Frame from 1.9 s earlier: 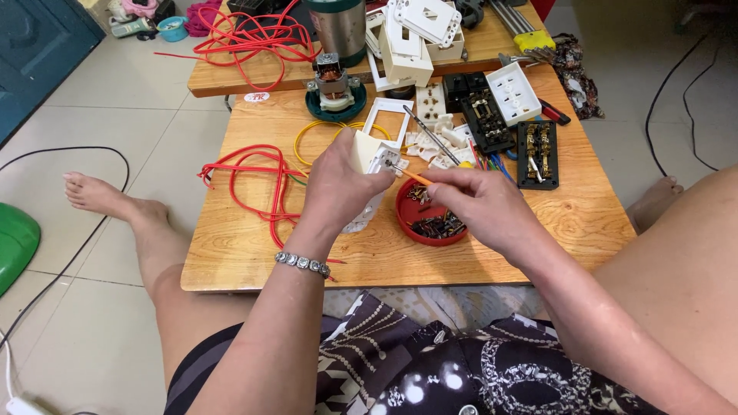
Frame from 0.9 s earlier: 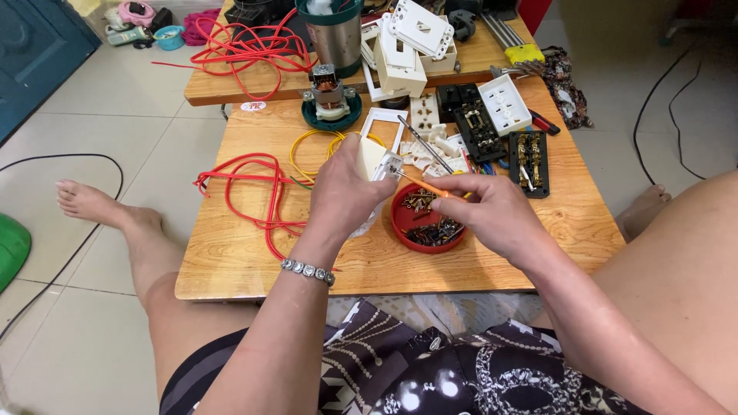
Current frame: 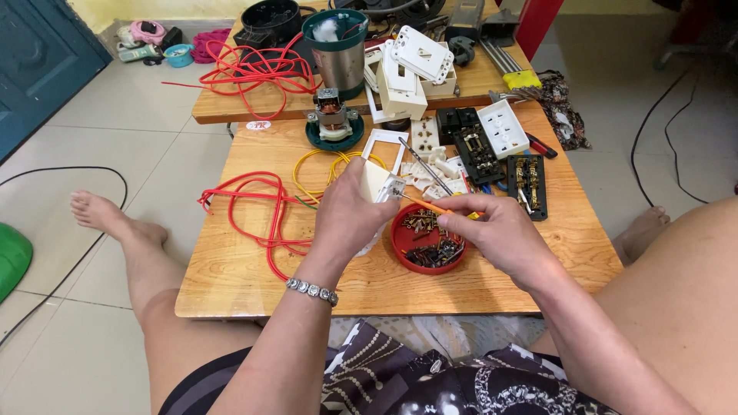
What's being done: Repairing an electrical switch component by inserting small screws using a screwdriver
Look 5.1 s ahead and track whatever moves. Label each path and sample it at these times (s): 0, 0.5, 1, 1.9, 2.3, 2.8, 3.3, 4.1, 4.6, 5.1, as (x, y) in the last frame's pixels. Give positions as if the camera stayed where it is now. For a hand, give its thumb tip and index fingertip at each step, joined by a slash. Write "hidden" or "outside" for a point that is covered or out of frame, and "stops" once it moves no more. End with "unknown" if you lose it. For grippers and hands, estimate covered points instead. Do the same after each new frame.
white switch faceplate: (387, 201) (388, 201) (388, 199) (381, 207) (380, 209) (379, 219) (379, 212) (378, 212) (384, 207) (384, 207)
left hand: (394, 205)/(373, 182) (394, 206)/(373, 183) (393, 205)/(372, 179) (396, 204)/(367, 181) (392, 203)/(364, 183) (391, 213)/(363, 193) (386, 210)/(359, 187) stops
right hand: (442, 225)/(436, 208) (439, 223)/(439, 212) (442, 223)/(432, 218) (443, 221)/(432, 204) (444, 221)/(432, 214) (438, 229)/(432, 209) (436, 231)/(429, 209) (432, 232)/(428, 213) (434, 227)/(429, 215) (441, 223)/(427, 223)

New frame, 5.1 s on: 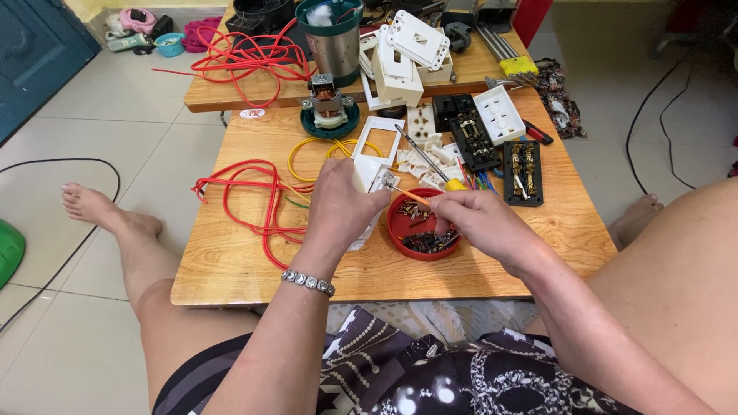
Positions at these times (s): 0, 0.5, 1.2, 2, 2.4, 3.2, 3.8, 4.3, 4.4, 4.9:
right hand: (438, 210)/(424, 209) (429, 218)/(425, 199) (432, 219)/(427, 200) (429, 217)/(427, 197) (432, 214)/(425, 198) (436, 218)/(427, 198) (438, 207)/(424, 207) (433, 213)/(426, 202) (434, 211)/(426, 206) (431, 224)/(426, 203)

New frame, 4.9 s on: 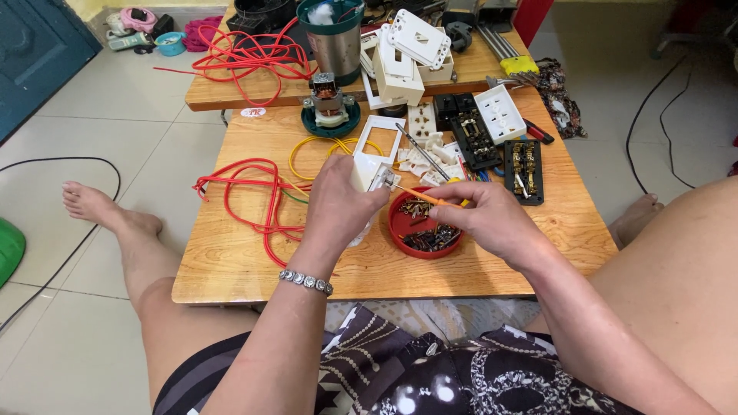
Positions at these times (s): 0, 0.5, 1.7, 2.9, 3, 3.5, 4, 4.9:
cream plastic switch box: (364, 179) (365, 179) (396, 184) stops
white switch faceplate: (383, 188) (382, 188) (408, 192) stops
small orange screwdriver: (429, 199) (430, 200) (437, 185) (432, 182) (432, 183) (434, 185) (430, 188) (429, 189)
left hand: (384, 195)/(359, 171) (384, 194)/(359, 171) (411, 207)/(390, 170) (407, 206)/(388, 171) (409, 207)/(390, 172) (409, 207)/(390, 174) (412, 208)/(391, 175) (408, 204)/(387, 169)
right hand: (432, 222)/(427, 200) (437, 219)/(431, 202) (417, 190)/(416, 198) (419, 185)/(413, 197) (419, 187)/(412, 200) (416, 191)/(412, 195) (418, 189)/(412, 198) (420, 184)/(414, 196)

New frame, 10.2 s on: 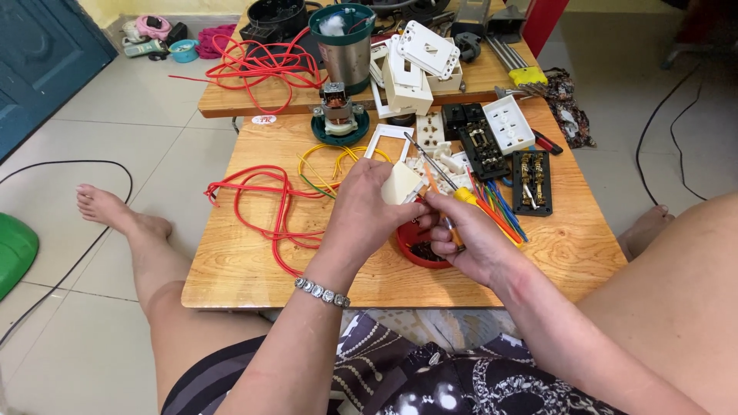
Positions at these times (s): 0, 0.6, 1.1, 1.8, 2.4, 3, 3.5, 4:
cream plastic switch box: (397, 187) (398, 187) (398, 189) (397, 189) (396, 189) (389, 187) (362, 183) (358, 180)
white switch faceplate: (414, 191) (414, 193) (415, 194) (413, 195) (413, 193) (403, 193) (375, 206) (381, 203)
small orange screwdriver: (439, 196) (440, 195) (438, 196) (443, 195) (443, 194) (456, 187) (448, 206) (453, 191)
left hand: (418, 212)/(396, 174) (416, 212)/(396, 176) (417, 214)/(397, 178) (417, 214)/(396, 176) (420, 213)/(394, 173) (408, 206)/(386, 173) (393, 195)/(366, 178) (397, 183)/(370, 175)
right hand: (426, 191)/(421, 203) (427, 189)/(423, 203) (423, 192)/(422, 204) (421, 197)/(425, 200) (426, 183)/(426, 195) (431, 200)/(437, 201) (438, 219)/(444, 216) (438, 206)/(439, 201)

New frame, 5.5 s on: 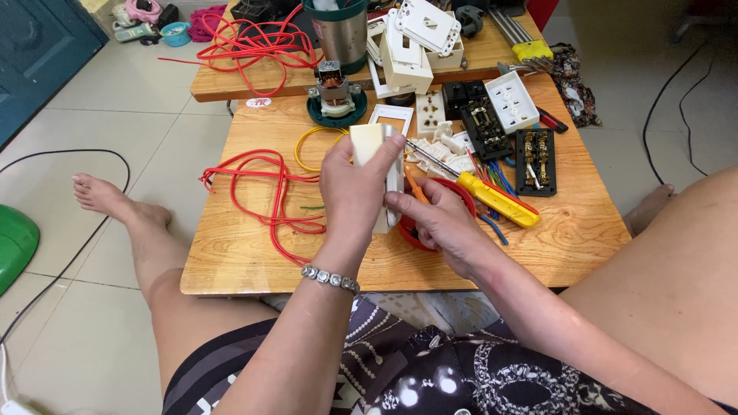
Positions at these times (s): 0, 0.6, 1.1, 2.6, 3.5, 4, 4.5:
cream plastic switch box: (368, 158) (391, 155) (398, 155) (395, 154) (394, 183) (378, 178) (391, 178)
white switch faceplate: (394, 176) (408, 177) (418, 173) (416, 169) (426, 182) (421, 177) (415, 183)
small orange screwdriver: (417, 193) (422, 185) (428, 186) (430, 183) (438, 214) (429, 202) (434, 225)
left hand: (407, 139)/(382, 145) (424, 158)/(393, 152) (428, 160)/(397, 146) (421, 158)/(397, 150) (411, 150)/(408, 148) (379, 128)/(384, 135) (402, 133)/(403, 136)
right hand: (383, 196)/(398, 184) (395, 185)/(401, 177) (397, 185)/(406, 175) (393, 186)/(407, 175) (395, 189)/(407, 182) (396, 224)/(400, 189) (400, 183)/(401, 180)

